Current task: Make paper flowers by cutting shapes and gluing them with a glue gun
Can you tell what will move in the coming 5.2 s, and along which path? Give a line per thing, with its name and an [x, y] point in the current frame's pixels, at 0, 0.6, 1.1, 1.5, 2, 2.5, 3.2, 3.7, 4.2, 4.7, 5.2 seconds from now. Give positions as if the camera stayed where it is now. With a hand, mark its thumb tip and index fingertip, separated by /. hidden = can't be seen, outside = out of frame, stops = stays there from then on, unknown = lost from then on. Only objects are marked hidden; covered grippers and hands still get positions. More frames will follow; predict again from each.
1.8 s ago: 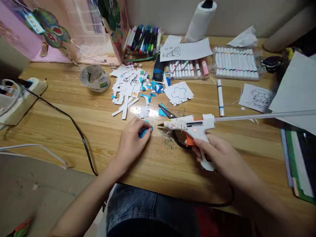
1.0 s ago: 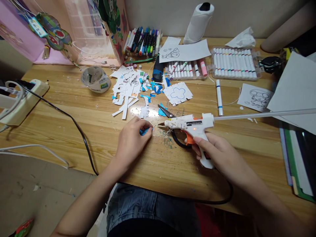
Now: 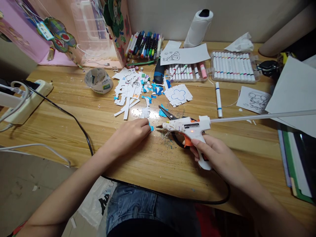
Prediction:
white hot glue gun with orange trigger: [191, 128] [189, 131] [183, 131] [184, 131] [186, 132] [185, 132] [183, 132] [183, 132] [183, 131] [184, 133] [190, 130]
left hand: [148, 131]/[147, 133] [149, 131]/[148, 133] [149, 131]/[148, 133] [149, 131]/[149, 133] [150, 131]/[148, 133] [150, 131]/[147, 133] [149, 131]/[149, 132] [150, 131]/[149, 132] [149, 131]/[149, 132] [147, 134]/[150, 133] [146, 137]/[149, 134]
right hand: [190, 139]/[197, 155] [188, 141]/[195, 156] [182, 140]/[188, 155] [183, 141]/[189, 155] [185, 142]/[192, 157] [184, 142]/[190, 156] [181, 141]/[186, 154] [181, 142]/[189, 157] [181, 142]/[188, 157] [183, 143]/[190, 158] [187, 139]/[190, 155]

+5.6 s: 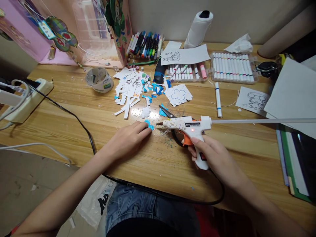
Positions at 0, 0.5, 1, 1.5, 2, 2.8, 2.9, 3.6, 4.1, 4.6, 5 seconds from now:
white hot glue gun with orange trigger: [193, 127] [194, 127] [194, 127] [193, 127] [174, 127] [63, 95] [64, 95] [64, 92] stops
blue and white paper flower cutout: [149, 124] [149, 124] [148, 123] [148, 123] [142, 128] [142, 128] [142, 128] [141, 129] [141, 131] [146, 127] [145, 128]
left hand: [145, 135]/[150, 132] [146, 135]/[150, 133] [146, 134]/[151, 130] [146, 134]/[153, 129] [138, 145]/[135, 148] [73, 126]/[76, 120] [73, 126]/[77, 122] [141, 133]/[140, 123] [149, 130]/[142, 128] [153, 125]/[146, 127] [153, 124]/[145, 127]
right hand: [190, 137]/[195, 154] [191, 136]/[196, 153] [191, 137]/[194, 154] [191, 137]/[195, 154] [174, 140]/[165, 143] [62, 106]/[65, 100] [64, 106]/[67, 98] [133, 101]/[134, 104] [162, 127]/[160, 127] [154, 133]/[155, 133] [160, 126]/[161, 131]

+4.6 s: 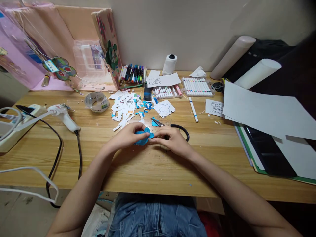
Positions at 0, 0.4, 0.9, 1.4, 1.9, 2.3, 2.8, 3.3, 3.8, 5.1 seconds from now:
blue and white paper flower cutout: [144, 137] [143, 137] [145, 137] [147, 138] [146, 136] [147, 138] [144, 137] [147, 136] [145, 134] [151, 139]
left hand: [150, 134]/[144, 137] [150, 133]/[143, 137] [151, 134]/[146, 137] [153, 136]/[147, 139] [152, 132]/[148, 135] [152, 137]/[147, 140] [151, 134]/[145, 137] [154, 133]/[148, 136] [152, 128]/[146, 130] [153, 129]/[151, 138]
right hand: [152, 141]/[152, 141] [156, 135]/[157, 138] [155, 135]/[156, 138] [155, 134]/[155, 135] [158, 131]/[157, 132] [157, 136]/[157, 140] [157, 134]/[156, 136] [155, 136]/[156, 140] [156, 135]/[156, 140] [160, 130]/[159, 129]

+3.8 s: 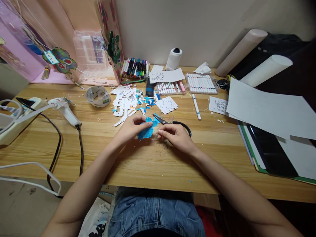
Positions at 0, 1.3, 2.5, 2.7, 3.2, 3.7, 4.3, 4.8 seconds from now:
blue and white paper flower cutout: [147, 130] [153, 135] [149, 146] stops
left hand: [154, 124]/[149, 126] [156, 125]/[153, 134] [154, 124]/[156, 127] [151, 124]/[151, 126] [148, 120]/[148, 125] [146, 119]/[144, 127] [141, 111]/[141, 115] [138, 109]/[141, 113]
right hand: [158, 131]/[158, 136] [163, 126]/[161, 125] [155, 122]/[152, 122] [150, 123]/[149, 120] [145, 121]/[143, 117] [143, 124]/[143, 117] [137, 126]/[135, 111] [144, 114]/[142, 110]

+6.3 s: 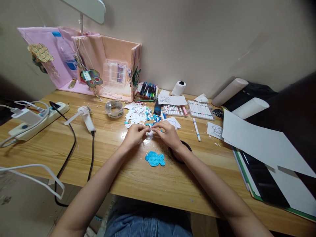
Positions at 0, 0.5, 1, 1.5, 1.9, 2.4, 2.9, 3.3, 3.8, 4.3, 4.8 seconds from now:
blue and white paper flower cutout: [155, 159] [155, 159] [155, 159] [156, 158] [159, 154] [170, 138] [160, 131] [157, 128] [155, 128] [159, 131] [158, 129]
left hand: [151, 129]/[151, 133] [154, 128]/[152, 134] [150, 123]/[147, 133] [154, 164]/[157, 150] [158, 154]/[156, 153] [162, 133]/[163, 129] [167, 136]/[163, 138] [162, 130]/[159, 135] [159, 129]/[158, 130] [161, 131]/[163, 130] [162, 130]/[162, 132]
right hand: [153, 129]/[151, 129] [153, 130]/[152, 131] [155, 127]/[155, 132] [162, 129]/[163, 135] [169, 141]/[166, 145] [173, 141]/[173, 145] [178, 149]/[178, 144] [181, 151]/[179, 145] [178, 142]/[172, 149] [189, 140]/[170, 160] [182, 147]/[161, 159]

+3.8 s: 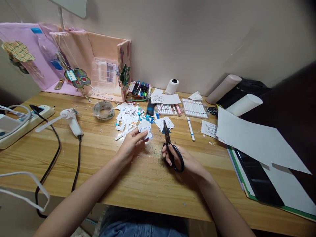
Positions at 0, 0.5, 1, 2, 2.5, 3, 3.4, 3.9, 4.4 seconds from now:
blue and white paper flower cutout: [145, 130] [149, 133] [149, 131] [151, 136] [148, 134] [148, 135] [146, 133] [140, 130] [142, 130]
large black scissors: [169, 146] [167, 152] [163, 155] [159, 155] [158, 154] [158, 154] [158, 154] [148, 148] [152, 147]
left hand: [149, 131]/[148, 132] [151, 134]/[154, 132] [151, 132]/[152, 134] [156, 137]/[154, 137] [152, 134]/[151, 134] [151, 136]/[150, 138] [147, 134]/[145, 137] [142, 131]/[137, 136] [144, 130]/[143, 134]
right hand: [168, 145]/[163, 152] [179, 142]/[160, 164] [172, 150]/[151, 163] [164, 158]/[152, 163] [162, 161]/[154, 166] [164, 161]/[154, 167] [161, 160]/[156, 166] [158, 150]/[153, 160] [161, 149]/[156, 158]

